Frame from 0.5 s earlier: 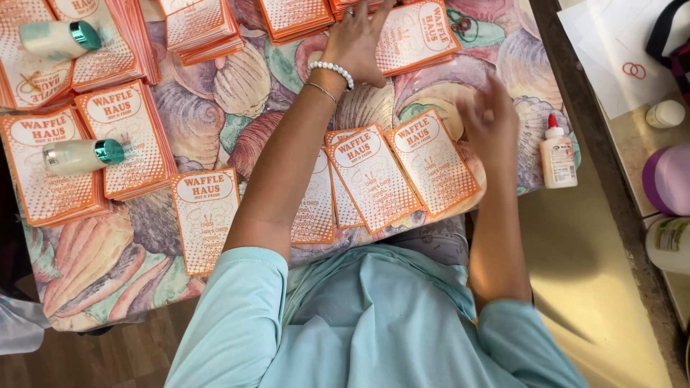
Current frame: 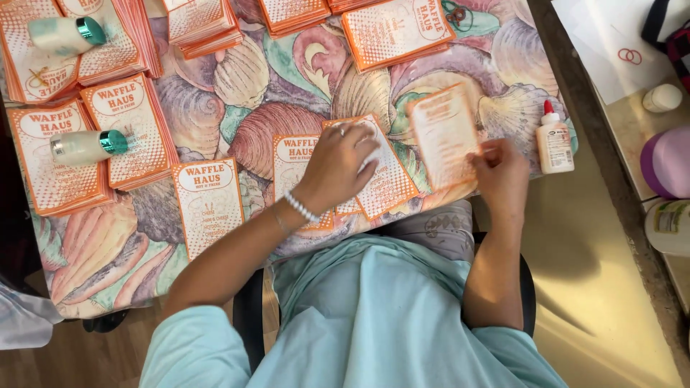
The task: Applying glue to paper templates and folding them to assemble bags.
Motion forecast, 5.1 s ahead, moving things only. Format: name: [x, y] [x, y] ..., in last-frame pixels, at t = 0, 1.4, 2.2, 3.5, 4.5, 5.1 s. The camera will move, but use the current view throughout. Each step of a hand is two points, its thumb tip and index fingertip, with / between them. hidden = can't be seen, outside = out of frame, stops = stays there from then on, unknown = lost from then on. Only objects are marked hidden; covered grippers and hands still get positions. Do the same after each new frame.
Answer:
orange Waffle Haus paper template: [445, 137] [488, 118] [488, 118] [488, 118] [488, 110] [499, 111]
orange Waffle Haus paper template: [377, 170] [417, 138] stops
orange Waffle Haus paper template: [345, 207] [364, 165] [364, 154] [361, 149] [358, 143] [358, 143]
orange Waffle Haus paper template: [298, 178] [311, 188] [304, 176] [306, 164] stops
orange Waffle Haus paper template: [210, 208] [210, 208] [210, 208] [245, 192] stops
left hand: [375, 160]/[378, 147] [341, 212]/[328, 171] [323, 212]/[318, 177] [319, 218]/[325, 195] [446, 220]/[447, 179] [448, 219]/[447, 177]
right hand: [470, 159]/[482, 151] [375, 199]/[380, 169] [336, 220]/[334, 196] [362, 183]/[369, 159] [499, 148]/[519, 145] [504, 147]/[523, 141]

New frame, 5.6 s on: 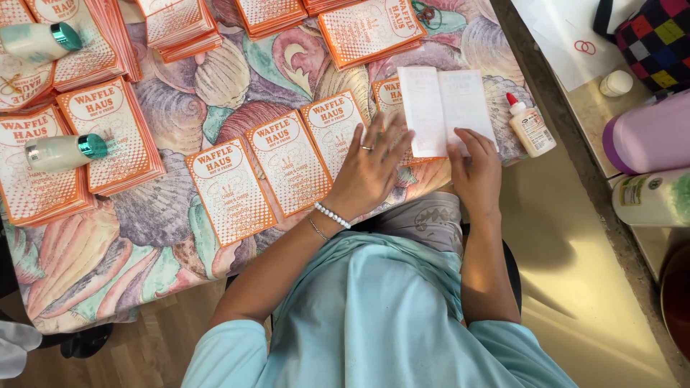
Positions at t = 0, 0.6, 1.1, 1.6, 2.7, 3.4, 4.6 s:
white glue bottle with red tip: [530, 128] [530, 128] [538, 116] hidden [444, 143] [456, 143] [543, 126]
left hand: [400, 162]/[415, 130] [404, 181]/[412, 153] [401, 188]/[408, 162] stops
right hand: [451, 147]/[456, 130] [473, 138]/[473, 125] [536, 134]/[548, 111] unknown

